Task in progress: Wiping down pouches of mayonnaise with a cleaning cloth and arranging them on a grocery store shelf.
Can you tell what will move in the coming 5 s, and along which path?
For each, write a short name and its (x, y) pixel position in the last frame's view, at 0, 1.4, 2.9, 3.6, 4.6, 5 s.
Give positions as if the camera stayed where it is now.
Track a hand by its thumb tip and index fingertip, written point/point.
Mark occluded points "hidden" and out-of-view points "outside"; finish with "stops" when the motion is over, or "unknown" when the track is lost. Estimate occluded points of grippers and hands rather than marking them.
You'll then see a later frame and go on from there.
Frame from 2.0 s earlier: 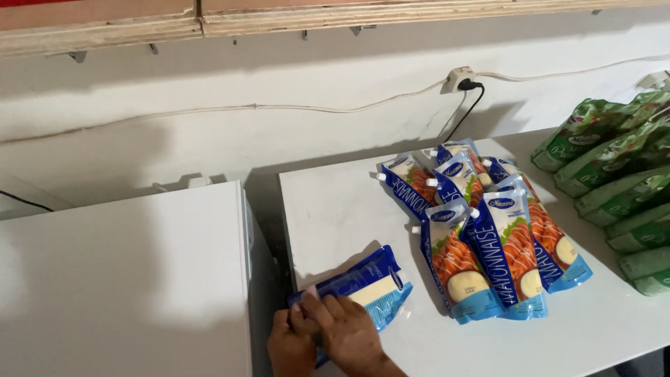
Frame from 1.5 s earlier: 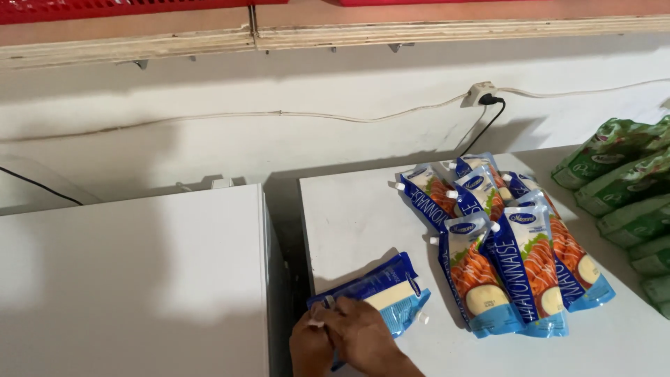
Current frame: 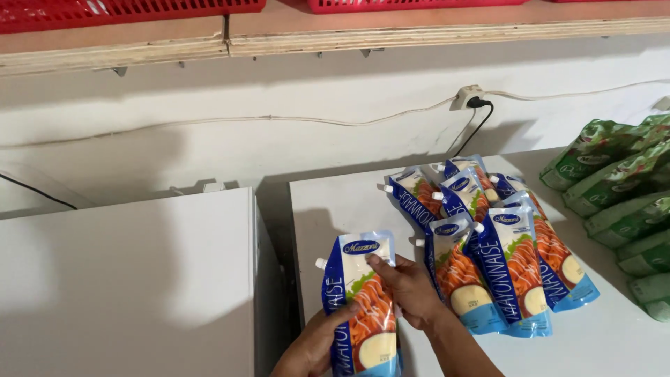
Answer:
blue Mazzoni mayonnaise pouch: (361, 304) hidden outside hidden hidden hidden
blue Mazzoni mayonnaise pouch: (461, 274) hidden hidden hidden hidden (443, 268)
pink cleaning cloth: hidden outside hidden hidden (410, 55) (404, 157)

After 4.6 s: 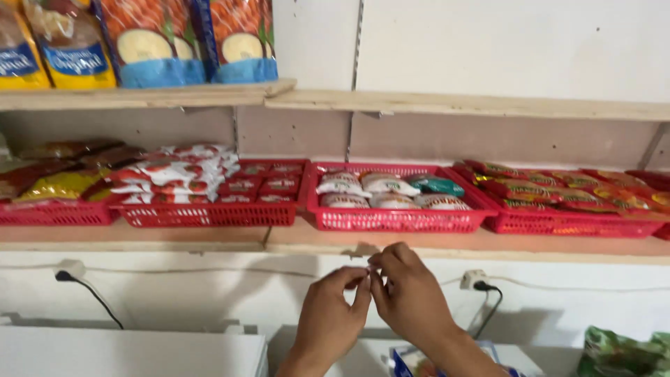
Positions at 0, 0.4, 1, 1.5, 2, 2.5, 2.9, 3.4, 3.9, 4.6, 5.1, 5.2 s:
pink cleaning cloth: (373, 272) (379, 338) outside outside outside outside outside outside outside outside outside outside
left hand: (367, 284)/(367, 278) outside outside outside outside outside outside outside outside outside outside outside
right hand: (374, 277)/(373, 264) outside outside outside outside outside outside outside outside outside outside outside

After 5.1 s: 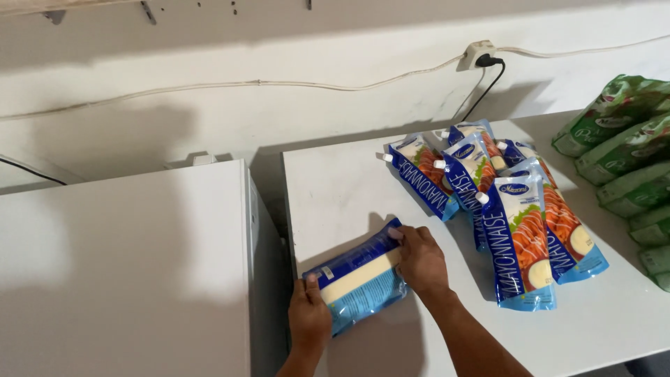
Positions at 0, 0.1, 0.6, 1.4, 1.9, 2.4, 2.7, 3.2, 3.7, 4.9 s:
blue Mazzoni mayonnaise pouch: (356, 281) (352, 286) (355, 282) (369, 270) (419, 278) (429, 269) (442, 184) hidden hidden hidden
pink cleaning cloth: (376, 242) (375, 241) (392, 249) (447, 271) (486, 253) (486, 253) (486, 253) hidden hidden hidden
left hand: (311, 275)/(320, 285) (310, 277)/(319, 284) (305, 278)/(318, 285) (387, 300)/(373, 247) (401, 264)/(411, 260) (428, 265)/(414, 251) (444, 182)/(426, 161) unknown
right hand: (396, 242)/(397, 232) (372, 245)/(370, 239) (391, 244)/(390, 229) (448, 260)/(448, 226) (443, 233)/(413, 238) (448, 218)/(422, 226) (480, 117)/(438, 133) unknown

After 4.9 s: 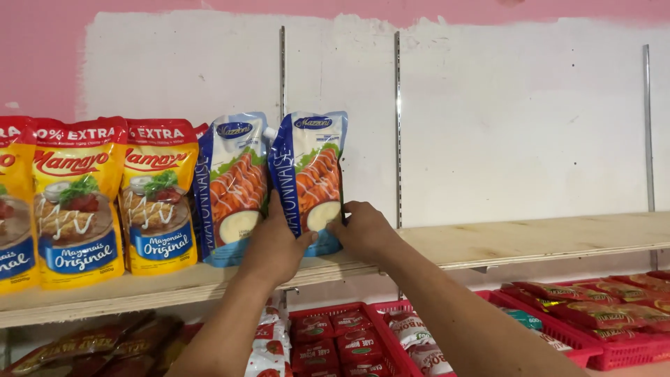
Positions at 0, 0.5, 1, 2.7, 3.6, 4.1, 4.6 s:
left hand: (314, 235)/(273, 184) (313, 237)/(269, 190) (318, 243)/(276, 208) outside outside outside outside
right hand: (330, 226)/(342, 217) (330, 228)/(351, 204) (331, 242)/(340, 199) outside outside outside outside

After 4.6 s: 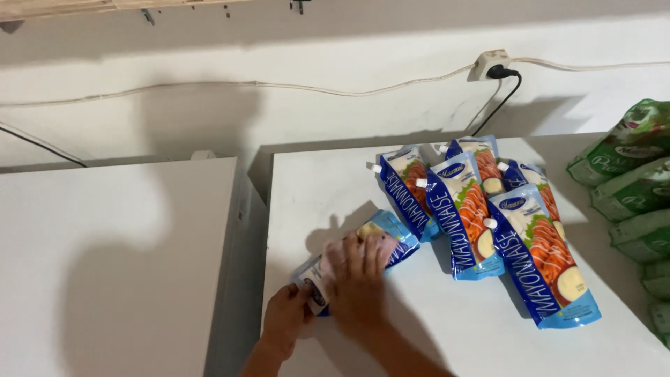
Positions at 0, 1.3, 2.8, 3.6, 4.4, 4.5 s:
blue Mazzoni mayonnaise pouch: (351, 262) (350, 284) (351, 280) (356, 279) (331, 275) (332, 272)
pink cleaning cloth: (372, 249) (368, 230) (374, 272) (414, 268) (377, 223) (392, 216)
left hand: (301, 289)/(310, 300) (298, 281)/(318, 290) (289, 279)/(315, 282) (303, 289)/(306, 278) (297, 271)/(306, 283) (296, 268)/(311, 279)
right hand: (326, 285)/(335, 250) (341, 267)/(351, 233) (374, 279)/(366, 271) (409, 247)/(417, 252) (371, 217)/(378, 218) (384, 209)/(390, 211)

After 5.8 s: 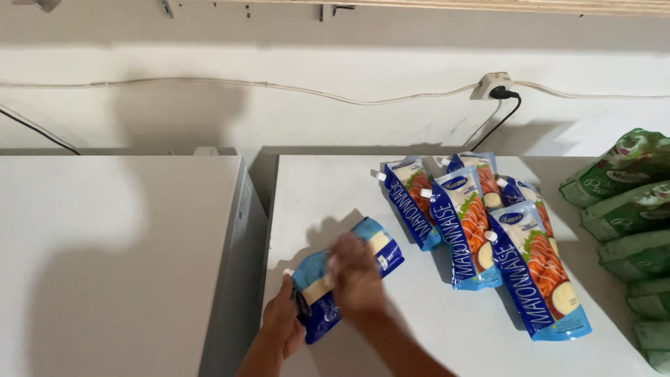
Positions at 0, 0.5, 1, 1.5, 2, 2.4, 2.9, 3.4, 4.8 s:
blue Mazzoni mayonnaise pouch: (340, 278) (387, 248) (422, 257) (430, 237) (517, 50) hidden hidden hidden outside
pink cleaning cloth: (341, 259) (385, 259) (428, 259) (470, 259) (563, 117) hidden hidden hidden hidden
left hand: (283, 277)/(309, 282) (343, 237)/(360, 242) (422, 284)/(391, 248) (440, 266)/(423, 244) (534, 61)/(488, 32) unknown
right hand: (335, 260)/(334, 249) (391, 279)/(402, 242) (438, 254)/(434, 250) (451, 266)/(451, 245) (523, 118)/(517, 102) unknown

